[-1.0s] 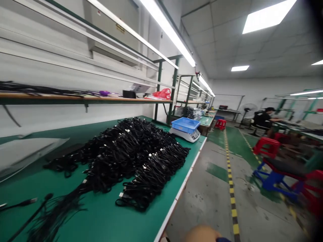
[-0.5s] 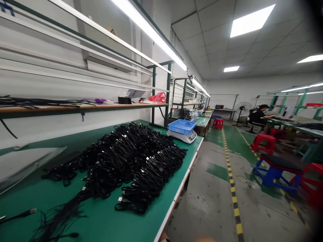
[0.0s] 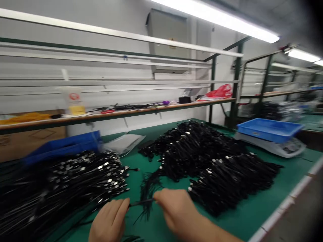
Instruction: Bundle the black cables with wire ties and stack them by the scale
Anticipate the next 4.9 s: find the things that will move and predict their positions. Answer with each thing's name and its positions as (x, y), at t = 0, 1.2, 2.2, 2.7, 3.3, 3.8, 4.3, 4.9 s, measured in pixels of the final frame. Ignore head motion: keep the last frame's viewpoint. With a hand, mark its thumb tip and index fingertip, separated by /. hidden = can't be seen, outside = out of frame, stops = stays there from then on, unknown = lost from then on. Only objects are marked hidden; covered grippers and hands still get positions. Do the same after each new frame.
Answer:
black USB cable: (139, 203) (145, 206) (147, 202) (146, 202) (143, 202) (138, 197) (149, 191) (148, 199)
left hand: (119, 210)/(130, 206) (138, 193)/(141, 202) (149, 196)/(150, 198) (147, 196)/(149, 198) (143, 193)/(146, 200) (122, 190)/(120, 197) (137, 191)/(133, 195) (151, 194)/(150, 202)
right hand: (161, 201)/(153, 202) (163, 189)/(156, 184) (153, 210)/(152, 215) (153, 207)/(151, 216) (153, 208)/(151, 215) (161, 197)/(157, 199) (162, 182)/(161, 179) (158, 195)/(150, 189)

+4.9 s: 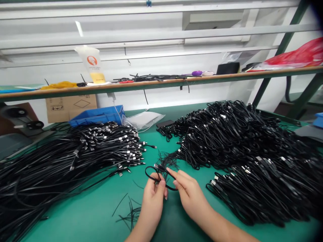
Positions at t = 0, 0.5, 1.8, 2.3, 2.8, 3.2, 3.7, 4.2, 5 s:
black USB cable: (163, 180) (162, 181) (161, 183) (159, 189) (171, 181) (171, 186) (147, 175) (153, 177) (163, 180)
black wire tie: hidden hidden hidden hidden hidden hidden (177, 169) (174, 174) (168, 184)
left hand: (166, 177)/(164, 182) (164, 179)/(160, 182) (168, 183)/(166, 185) (173, 191)/(169, 192) (166, 187)/(164, 165) (167, 189)/(170, 184) (148, 174)/(149, 177) (151, 177)/(155, 178) (166, 183)/(161, 179)
right hand: (174, 180)/(165, 170) (174, 183)/(170, 185) (169, 190)/(172, 200) (170, 188)/(173, 196) (180, 181)/(178, 183) (177, 187)/(175, 189) (183, 170)/(180, 170) (166, 183)/(166, 186) (173, 183)/(173, 189)

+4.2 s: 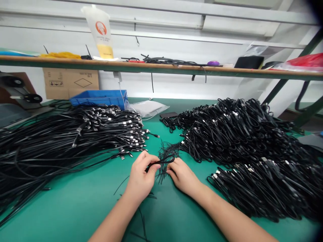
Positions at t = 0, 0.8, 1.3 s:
black USB cable: (158, 163) (168, 167) (167, 168)
black wire tie: (178, 163) (172, 171) (170, 173)
left hand: (156, 162)/(160, 164) (172, 170)/(166, 165) (172, 169)/(166, 170)
right hand: (168, 170)/(168, 173) (177, 171)/(177, 177) (177, 179)/(172, 179)

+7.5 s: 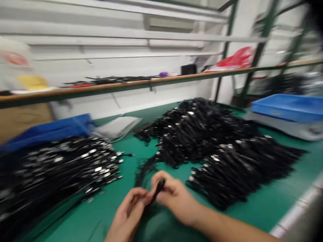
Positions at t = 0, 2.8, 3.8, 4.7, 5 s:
black USB cable: hidden (119, 204) (98, 186) (128, 200) (128, 200)
left hand: (140, 200)/(140, 195) (120, 209)/(124, 194) (100, 192)/(110, 194) (131, 196)/(133, 193) (129, 196)/(132, 192)
right hand: (150, 197)/(150, 198) (240, 162)/(242, 150) (167, 185)/(163, 166) (134, 207)/(128, 210) (134, 209)/(131, 215)

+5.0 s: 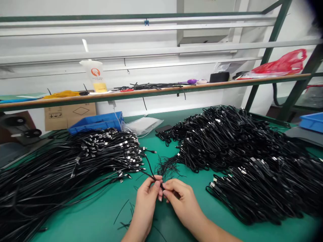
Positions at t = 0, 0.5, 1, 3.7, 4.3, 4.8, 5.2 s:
black USB cable: (159, 184) (152, 186) (151, 177) hidden (166, 187) (168, 190) (146, 172)
left hand: (162, 180)/(162, 179) (139, 170)/(139, 177) (137, 170)/(134, 176) unknown
right hand: (164, 192)/(162, 196) (163, 195)/(161, 199) (177, 179)/(175, 175) unknown

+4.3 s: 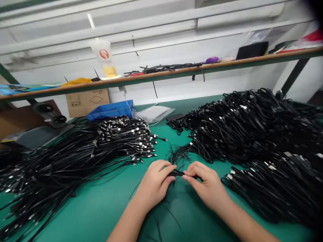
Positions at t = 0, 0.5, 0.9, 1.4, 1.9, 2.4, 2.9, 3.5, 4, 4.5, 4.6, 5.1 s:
black USB cable: (178, 173) (179, 177) (157, 157) (169, 167) (176, 169) (183, 173) (187, 178) (186, 187) (184, 188) (184, 190) (179, 183) (182, 184)
black wire tie: hidden hidden hidden (180, 167) (179, 172) (181, 175) (184, 180) (185, 184) (184, 187) (181, 186) (181, 186) (184, 186)
left hand: (173, 177)/(179, 169) (175, 177)/(180, 178) (160, 160)/(161, 159) (173, 166)/(169, 168) (180, 170)/(176, 170) (184, 176)/(178, 179) (187, 181)/(183, 187) (187, 180)/(186, 179) (186, 186)/(184, 184) (180, 184)/(184, 191) (178, 179)/(179, 183) (185, 180)/(182, 184)
right hand: (184, 175)/(187, 181) (184, 177)/(185, 183) (181, 177)/(178, 179) (187, 167)/(185, 171) (183, 173)/(182, 174) (187, 177)/(178, 178) (187, 180)/(184, 185) (190, 179)/(186, 185) (187, 185)/(185, 188) (180, 185)/(186, 192) (182, 186)/(182, 185) (187, 186)/(186, 191)

